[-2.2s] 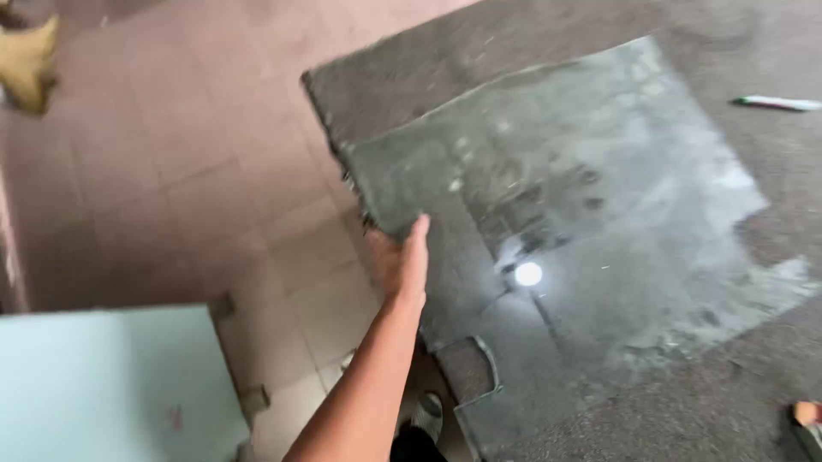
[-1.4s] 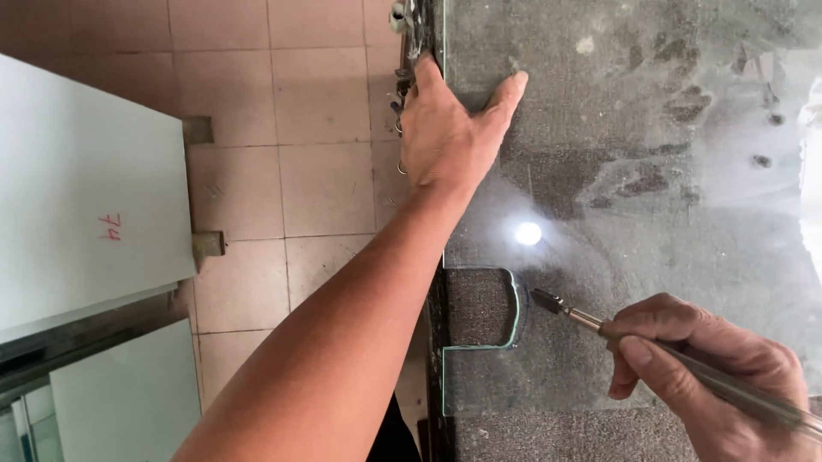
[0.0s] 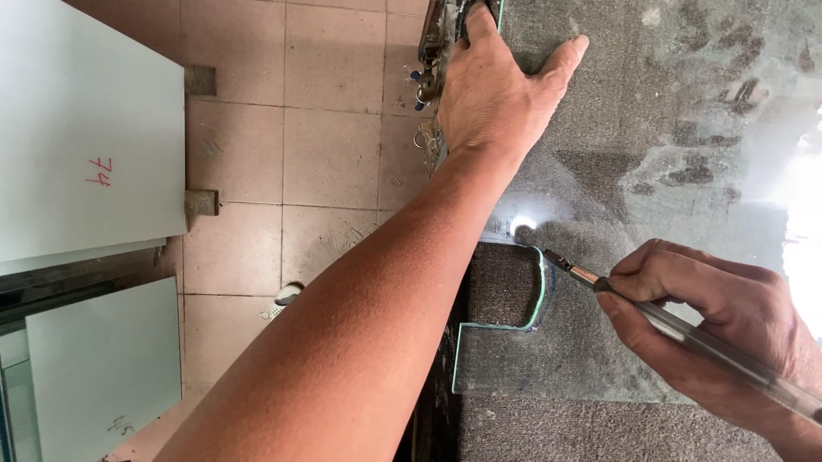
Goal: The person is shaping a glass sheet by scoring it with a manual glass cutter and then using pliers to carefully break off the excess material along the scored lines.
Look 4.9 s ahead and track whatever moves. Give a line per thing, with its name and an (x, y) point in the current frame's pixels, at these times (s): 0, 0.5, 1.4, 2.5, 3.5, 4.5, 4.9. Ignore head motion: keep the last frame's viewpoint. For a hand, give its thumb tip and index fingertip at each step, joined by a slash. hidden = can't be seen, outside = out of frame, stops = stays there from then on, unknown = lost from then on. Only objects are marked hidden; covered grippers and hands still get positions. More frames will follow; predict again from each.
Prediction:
notched glass sheet: (694, 139) (695, 138) (703, 143) (710, 143) (730, 135) (727, 152) (740, 170)
pen-style glass cutter with brass end: (691, 338) (692, 343) (695, 367) (674, 395) (624, 421) (561, 443) (524, 444)
left hand: (583, 40)/(477, 7) (586, 41)/(477, 11) (588, 48)/(481, 15) (588, 48)/(478, 17) (586, 44)/(496, 20) (576, 59)/(491, 20) (507, 109)/(460, 107)
right hand: (603, 300)/(626, 313) (605, 302)/(623, 304) (607, 312)/(643, 336) (599, 325)/(635, 356) (587, 344)/(607, 387) (557, 374)/(560, 428) (539, 383)/(527, 431)

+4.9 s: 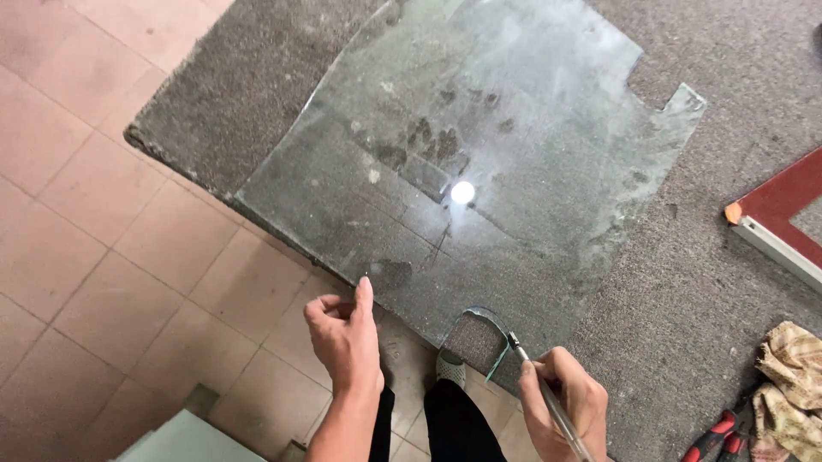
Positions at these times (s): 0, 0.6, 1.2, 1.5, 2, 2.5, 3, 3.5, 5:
notched glass sheet: (475, 173) (475, 160) (463, 198) (428, 214) (480, 216) (476, 221) (488, 227) stops
pen-style glass cutter with brass end: (552, 404) (614, 440) (675, 457) outside outside (401, 425) (407, 411) (405, 408) (412, 408)
left hand: (362, 280)/(345, 302) (383, 271)/(361, 297) (364, 324)/(367, 356) (332, 361)/(332, 391) (500, 233)/(507, 176) stops
right hand: (527, 366)/(547, 396) (583, 410)/(584, 398) (664, 451)/(690, 427) outside outside (404, 459)/(404, 435) (405, 448)/(409, 420) (404, 447)/(409, 416) (400, 439)/(408, 414)

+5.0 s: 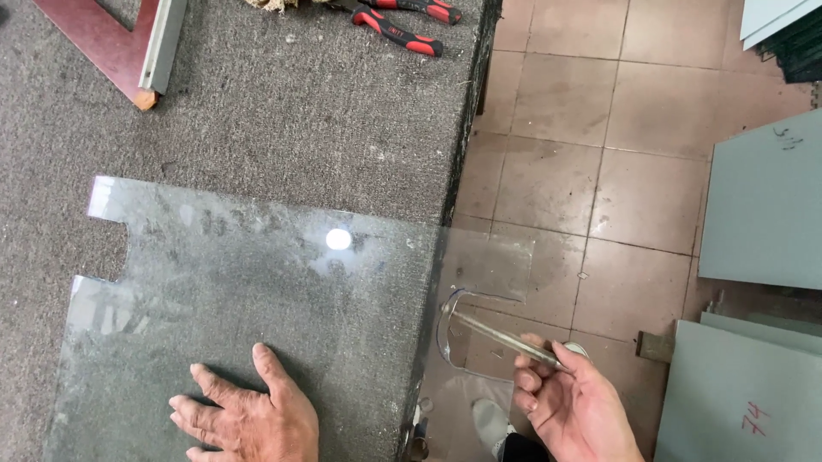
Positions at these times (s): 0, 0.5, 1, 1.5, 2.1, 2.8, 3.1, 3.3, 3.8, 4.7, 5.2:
pen-style glass cutter with brass end: (516, 344) (518, 361) (524, 359) (521, 354) (515, 351) (519, 349) (512, 353) (513, 353) (518, 340) (513, 351) (513, 345)

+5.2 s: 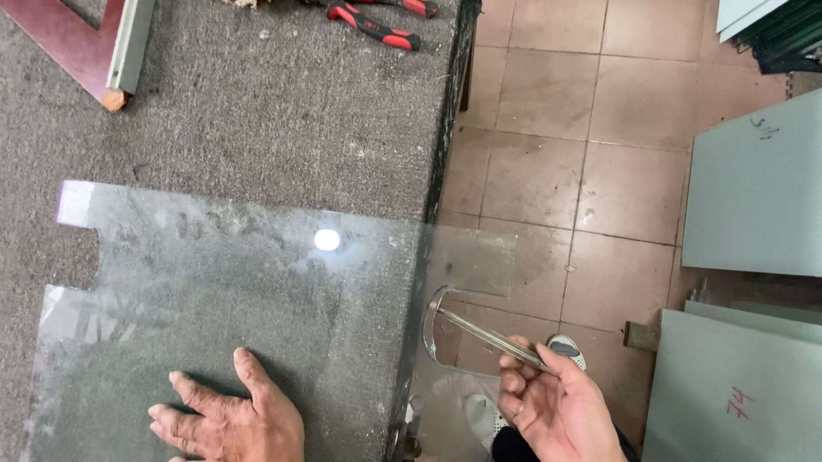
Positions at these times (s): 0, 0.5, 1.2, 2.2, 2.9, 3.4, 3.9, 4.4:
pen-style glass cutter with brass end: (501, 343) (503, 359) (510, 363) (512, 369) (506, 352) (505, 356) (499, 347) (549, 339)
right hand: (544, 351)/(517, 351) (544, 355)/(518, 357) (548, 356)/(521, 359) (553, 355)/(524, 361) (553, 352)/(524, 356) (545, 351)/(517, 354) (546, 352)/(519, 348) (606, 350)/(576, 344)

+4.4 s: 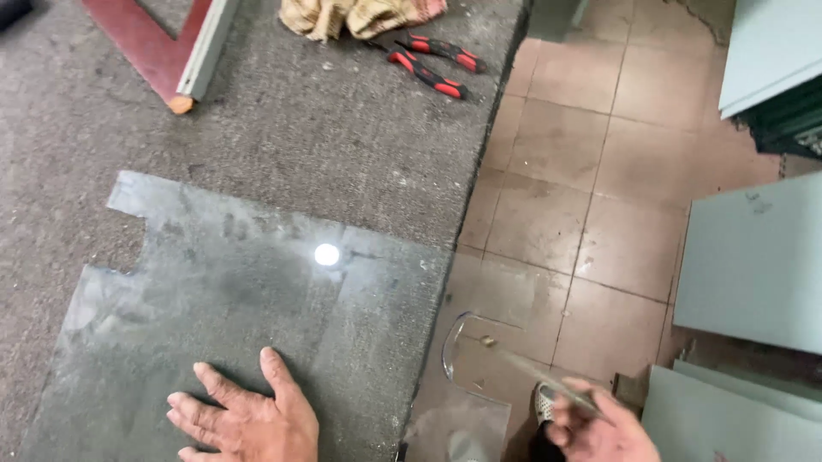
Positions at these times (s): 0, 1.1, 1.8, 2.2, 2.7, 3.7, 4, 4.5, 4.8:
notched glass sheet: (257, 366) (212, 404) (232, 383) (240, 381) (244, 379) (241, 375) stops
pen-style glass cutter with brass end: (546, 380) (329, 163) stops
red and black pliers: (424, 59) (411, 68) (527, 104) (581, 390) (531, 377) (531, 370) (529, 370) (529, 379) (531, 385)
right hand: (601, 396)/(573, 387) (437, 100)/(435, 68) (557, 156)/(555, 164) (647, 398)/(594, 402) (595, 377)/(582, 388) (595, 365)/(579, 379) (591, 365)/(568, 381) (589, 388)/(581, 396) (590, 402)/(583, 407)

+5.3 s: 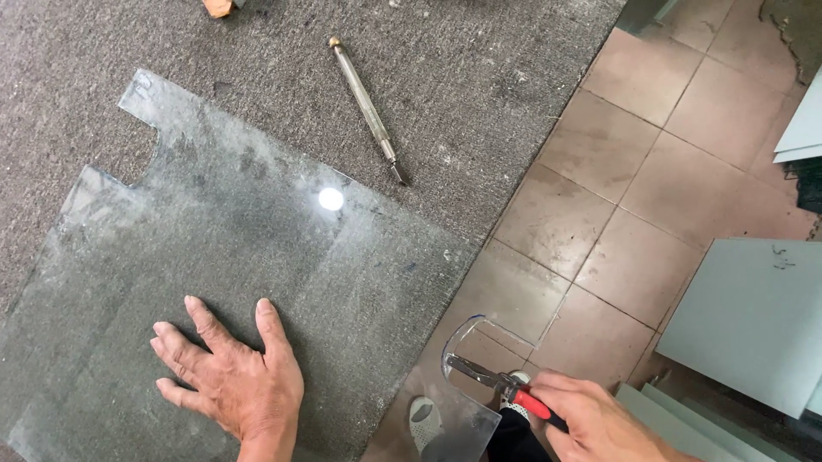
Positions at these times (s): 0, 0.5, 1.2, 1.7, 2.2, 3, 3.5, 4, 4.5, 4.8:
red and black pliers: (514, 393) (512, 385) (501, 386) (493, 386) (493, 387) (495, 381) (494, 389) (493, 384) (495, 398) (499, 392)
right hand: (543, 412)/(533, 425) (548, 430)/(523, 432) (526, 434)/(513, 435) (522, 444)/(498, 431) (489, 422)/(484, 418) (503, 422)/(499, 430) (503, 425)/(496, 421) (506, 422)/(492, 416) (500, 435)/(499, 435) (544, 425)/(522, 421)

